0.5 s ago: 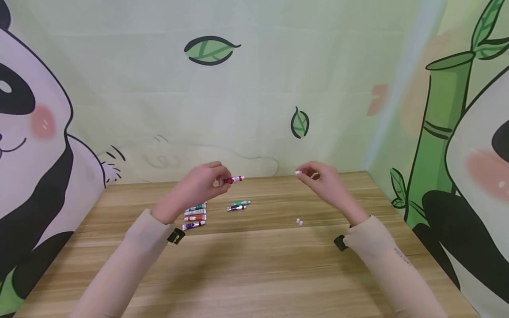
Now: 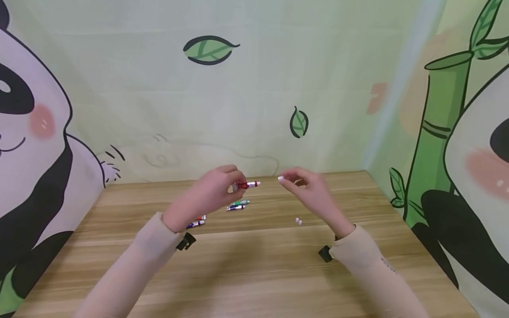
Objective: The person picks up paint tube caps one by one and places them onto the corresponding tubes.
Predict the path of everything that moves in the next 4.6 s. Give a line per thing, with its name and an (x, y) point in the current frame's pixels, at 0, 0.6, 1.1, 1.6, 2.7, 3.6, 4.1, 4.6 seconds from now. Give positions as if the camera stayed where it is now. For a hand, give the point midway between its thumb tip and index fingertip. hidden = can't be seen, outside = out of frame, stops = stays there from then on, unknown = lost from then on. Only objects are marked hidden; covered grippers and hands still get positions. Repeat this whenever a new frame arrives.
red paint tube: (247, 185) (255, 185) (255, 186) (255, 188) (257, 188) (258, 191) stops
small white cap: (281, 178) (271, 183) (272, 184) (271, 186) (273, 186) (274, 190) stops
left hand: (242, 188) (251, 188) (251, 187) (251, 188) (253, 188) stops
right hand: (275, 178) (268, 182) (267, 184) (266, 186) (271, 186) (269, 191) stops

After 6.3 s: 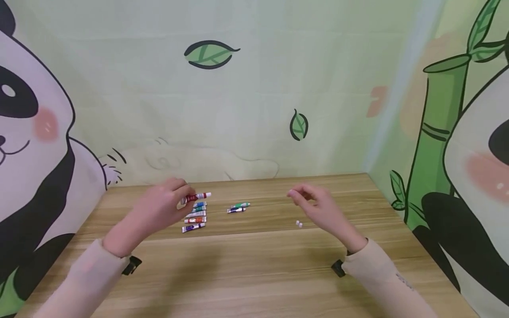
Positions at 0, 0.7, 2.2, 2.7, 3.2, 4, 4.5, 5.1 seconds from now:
red paint tube: (195, 197) (191, 219) (196, 231) stops
dark blue paint tube: (236, 210) (236, 210) (236, 210) (236, 210) (236, 210) (240, 208) (240, 214) (247, 225)
small white cap: (209, 194) (204, 219) (204, 230) stops
left hand: (196, 197) (192, 218) (196, 228) (209, 213) (231, 207) (239, 206) (240, 211) (245, 221)
right hand: (283, 193) (285, 193) (286, 195) (287, 195) (289, 195) (288, 193) (286, 194) (287, 204)

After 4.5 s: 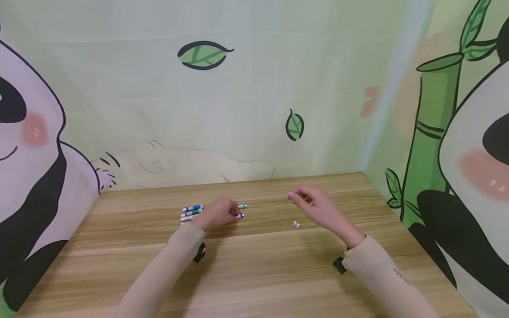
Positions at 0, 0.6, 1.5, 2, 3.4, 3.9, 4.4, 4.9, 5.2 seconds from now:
dark blue paint tube: (237, 216) (244, 227) (249, 239) (249, 239) (234, 206) (236, 193) (247, 191) (253, 193) (254, 194)
small white cap: (295, 223) (295, 223) (295, 224) (295, 223) (294, 204) (287, 191) (276, 189) (272, 191) (271, 192)
left hand: (237, 213) (243, 223) (247, 234) (247, 235) (232, 206) (234, 194) (244, 192) (249, 194) (252, 194)
right hand: (283, 195) (284, 205) (288, 219) (288, 219) (287, 201) (281, 189) (270, 188) (266, 190) (266, 191)

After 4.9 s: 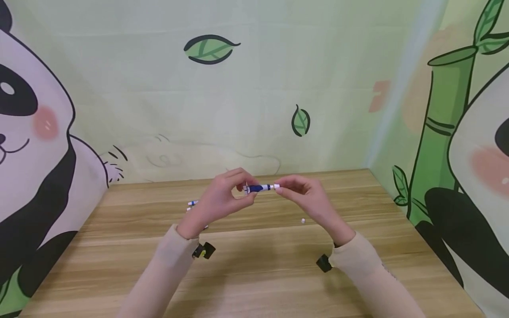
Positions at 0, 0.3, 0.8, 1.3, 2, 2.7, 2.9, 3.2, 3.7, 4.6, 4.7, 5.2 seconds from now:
dark blue paint tube: (258, 188) (259, 189) (259, 188) (259, 189) (260, 197) (259, 206) (259, 206) (258, 207) (260, 207) (252, 212) (250, 212) (208, 206)
small white cap: (277, 186) (276, 188) (277, 187) (276, 189) (277, 196) (274, 205) (275, 205) (275, 205) (275, 204) (266, 211) (263, 211) (222, 204)
left hand: (254, 189) (257, 190) (258, 189) (258, 188) (259, 195) (258, 203) (258, 204) (259, 205) (260, 205) (254, 210) (251, 209) (213, 204)
right hand: (271, 185) (271, 186) (271, 186) (270, 188) (272, 195) (270, 203) (270, 204) (272, 205) (272, 204) (263, 208) (264, 206) (290, 187)

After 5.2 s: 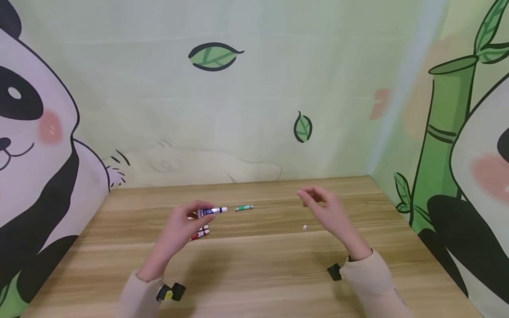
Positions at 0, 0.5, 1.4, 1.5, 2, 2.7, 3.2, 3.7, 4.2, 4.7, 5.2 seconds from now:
dark blue paint tube: (210, 211) (198, 223) (198, 240) (199, 240) (199, 240) (200, 239) (200, 240) (199, 241) (197, 242) (197, 242) hidden
small white cap: (224, 209) (212, 222) (208, 239) (208, 239) (209, 239) (208, 237) (208, 237) (208, 238) (208, 238) (208, 238) hidden
left hand: (216, 209) (203, 220) (202, 237) (203, 237) (203, 236) (202, 236) (201, 236) (200, 233) (204, 221) (224, 202) (240, 192)
right hand: (292, 192) (303, 189) (301, 192) (302, 192) (302, 193) (302, 193) (301, 195) (299, 204) (299, 215) (295, 216) (294, 218)

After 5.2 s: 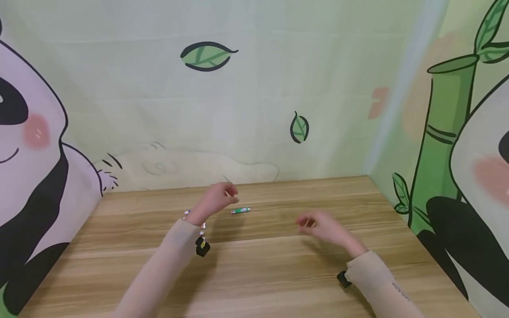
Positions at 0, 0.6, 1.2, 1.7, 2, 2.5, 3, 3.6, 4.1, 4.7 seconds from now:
green paint tube: (240, 210) (240, 210) (243, 210) (242, 211) (243, 215) (242, 217) (243, 216) (242, 217) (241, 220) (239, 222)
left hand: (237, 194) (245, 202) (242, 207) (241, 210) (241, 213) (240, 214) stops
right hand: (291, 221) (293, 224) (295, 228) (294, 230) (293, 232) (294, 233) (296, 234) (299, 228) stops

